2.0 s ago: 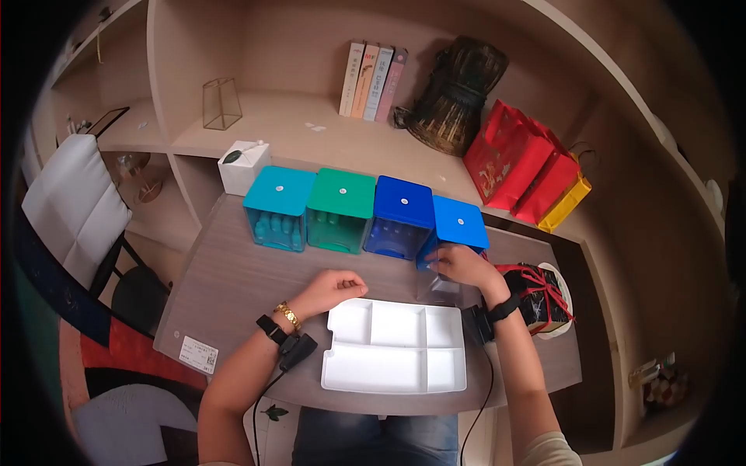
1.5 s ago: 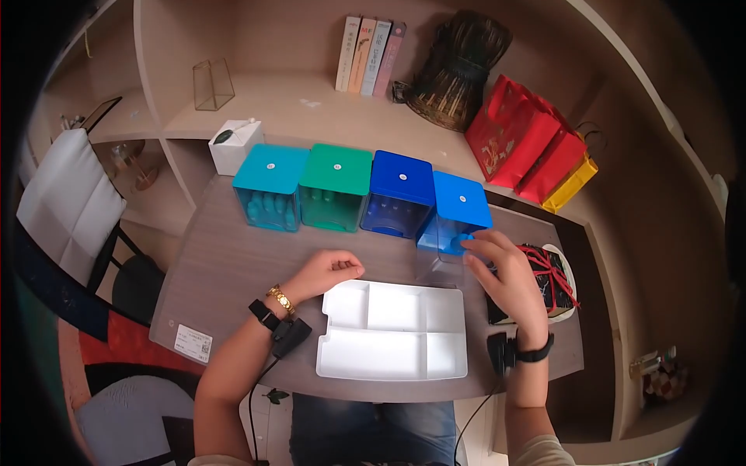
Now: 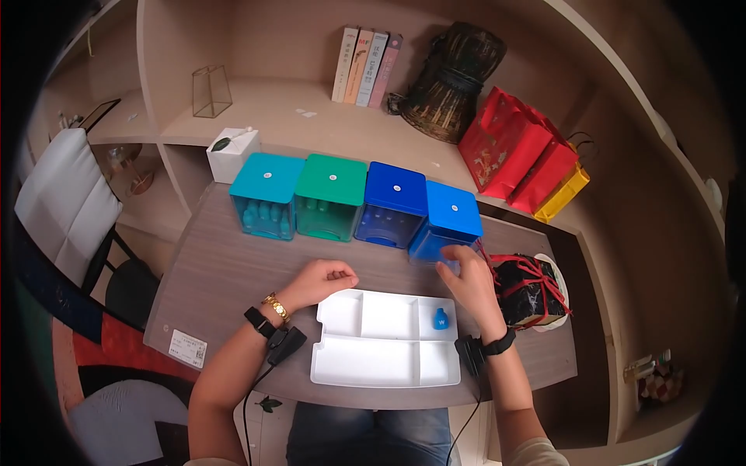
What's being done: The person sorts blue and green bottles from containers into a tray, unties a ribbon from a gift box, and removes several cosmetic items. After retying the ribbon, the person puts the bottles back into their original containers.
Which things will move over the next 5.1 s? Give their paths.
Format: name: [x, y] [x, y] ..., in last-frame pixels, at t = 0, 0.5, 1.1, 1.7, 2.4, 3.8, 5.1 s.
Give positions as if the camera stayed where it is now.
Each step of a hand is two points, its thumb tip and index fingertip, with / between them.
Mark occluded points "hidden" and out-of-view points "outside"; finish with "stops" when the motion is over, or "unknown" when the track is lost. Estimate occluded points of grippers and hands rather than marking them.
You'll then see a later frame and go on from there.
clear drawer of the light blue container: [438, 246] [441, 235] [444, 228] stops
clear drawer of the dark blue container: [387, 226] [387, 226] [387, 226] [387, 226] [389, 228] [389, 248] [387, 256]
bunch of dark blue small bottles: hidden hidden hidden hidden hidden [383, 256] [363, 257]
left hand: [354, 282]/[354, 283] [353, 281]/[354, 282] [353, 279]/[355, 280] [347, 264]/[353, 268] [353, 264]/[357, 237] [346, 233]/[349, 229] [349, 258]/[346, 273]
right hand: [441, 265]/[447, 253] [427, 259]/[433, 240] [436, 236]/[434, 227] [404, 236]/[395, 235] [403, 238]/[399, 238] [418, 277]/[422, 271] [360, 272]/[357, 254]

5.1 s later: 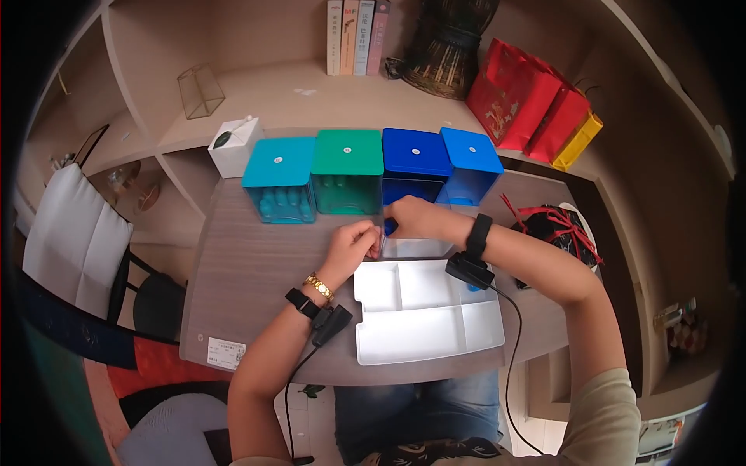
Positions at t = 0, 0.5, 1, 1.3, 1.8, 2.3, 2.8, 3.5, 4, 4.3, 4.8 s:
bunch of dark blue small bottles: [390, 227] [397, 233] [398, 232] [407, 229] [487, 312] [475, 321] stops
bunch of dark blue small bottles: hidden hidden hidden hidden [425, 222] [425, 222] [425, 222] [425, 222] [425, 222] [415, 223] [408, 218]
right hand: [390, 242]/[384, 225] [401, 247]/[386, 239] [402, 244]/[384, 242] [415, 242]/[392, 239] [501, 328]/[482, 322] [492, 331]/[470, 327] [488, 319]/[482, 307] [473, 316]/[485, 307] [473, 248]/[470, 234] [427, 221]/[414, 214] [427, 232]/[409, 224]

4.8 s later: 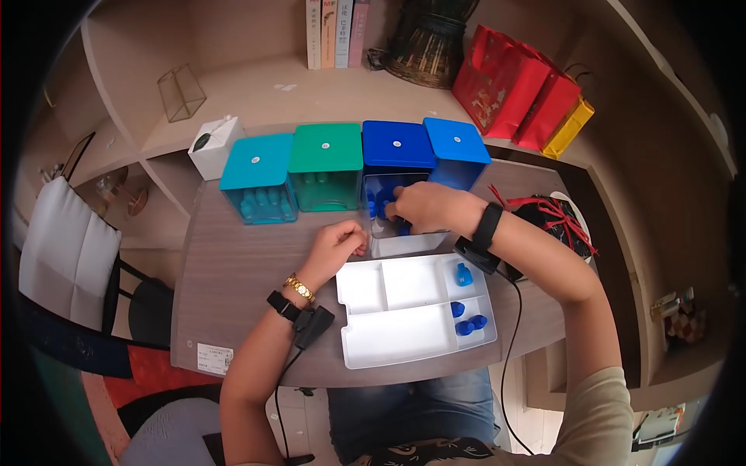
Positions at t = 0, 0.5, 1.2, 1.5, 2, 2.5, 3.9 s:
bunch of dark blue small bottles: [393, 213] [398, 226] [474, 260] [478, 317] [482, 318] [476, 320] [473, 315]
right hand: [412, 226]/[393, 219] [399, 231]/[395, 236] [492, 280]/[476, 267] [497, 333]/[478, 324] [499, 336]/[480, 327] [487, 335]/[473, 321] [488, 317]/[478, 303]

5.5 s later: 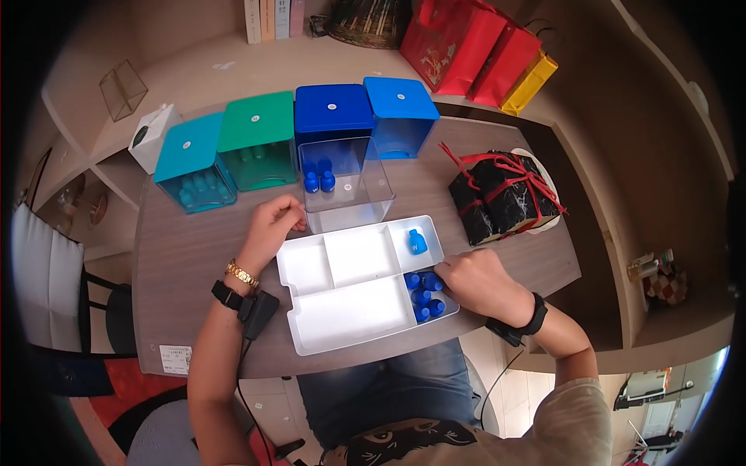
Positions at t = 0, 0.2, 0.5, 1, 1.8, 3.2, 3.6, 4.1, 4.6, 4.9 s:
right hand: [449, 281]/[450, 277] [452, 278]/[453, 272] [455, 278]/[451, 267] [430, 295]/[429, 278] [443, 283]/[440, 275] [439, 300]/[443, 292] [434, 295]/[441, 286] [447, 313]/[450, 302] [436, 316]/[435, 303] [440, 309]/[438, 296]

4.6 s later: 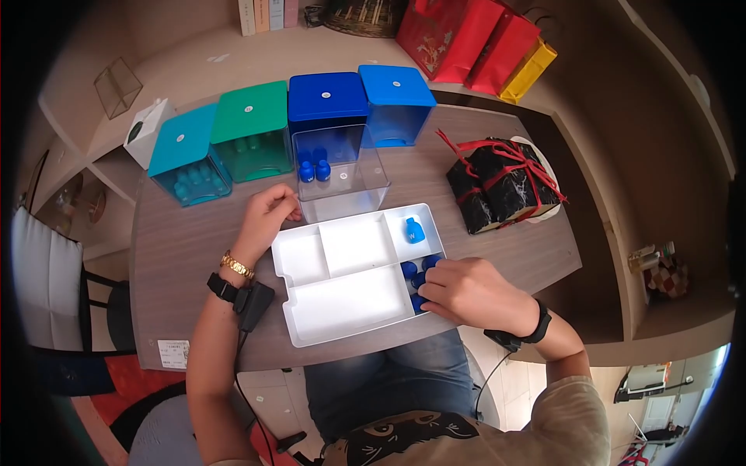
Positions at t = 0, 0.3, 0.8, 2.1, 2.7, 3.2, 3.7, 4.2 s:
dark blue small bottle: [307, 171] [307, 171] [307, 171] [412, 262] [426, 257] [403, 249] stops
right hand: [433, 306]/[432, 293] [437, 299]/[436, 286] [406, 240]/[394, 220] [433, 263]/[430, 248] [443, 260]/[440, 247] [411, 250]/[411, 242] [422, 240]/[414, 223] [419, 240]/[410, 223]

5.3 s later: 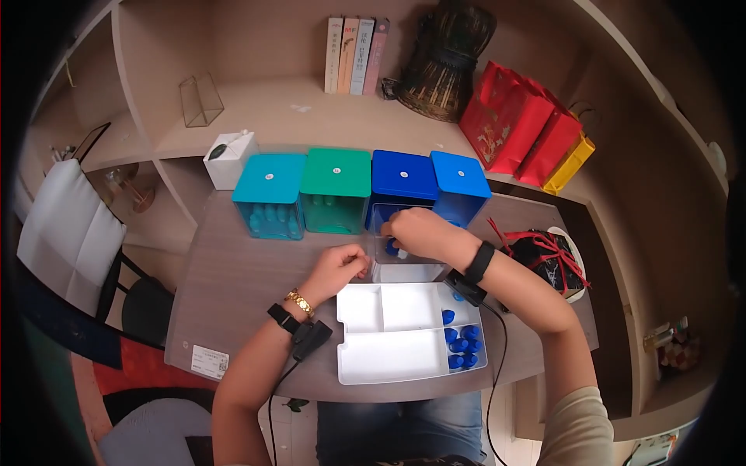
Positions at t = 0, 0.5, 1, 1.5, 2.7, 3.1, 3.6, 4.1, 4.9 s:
clear drawer of the dark blue container: [404, 246] [404, 246] [404, 246] [404, 246] [404, 246] [404, 246] [404, 246] [404, 239] [397, 215]
dark blue small bottle: [393, 246] [414, 242] [454, 302] [448, 302] stops
dark blue small bottle: [406, 225] [406, 225] [406, 225] [406, 225] [455, 261] [465, 305] [463, 314] stops
left hand: [366, 259]/[365, 267] [366, 260]/[365, 267] [366, 259]/[365, 266] [365, 261]/[365, 267] [367, 260]/[364, 268] [367, 260]/[364, 268] [367, 260]/[364, 268] [367, 258]/[367, 255] [362, 261]/[366, 247]
right hand: [399, 244]/[392, 237] [434, 242]/[426, 233] [469, 304]/[464, 295] [454, 267]/[452, 260] [470, 261]/[470, 251] [471, 302]/[478, 296] [463, 298]/[467, 281] [435, 264]/[443, 256] [427, 221]/[430, 179]

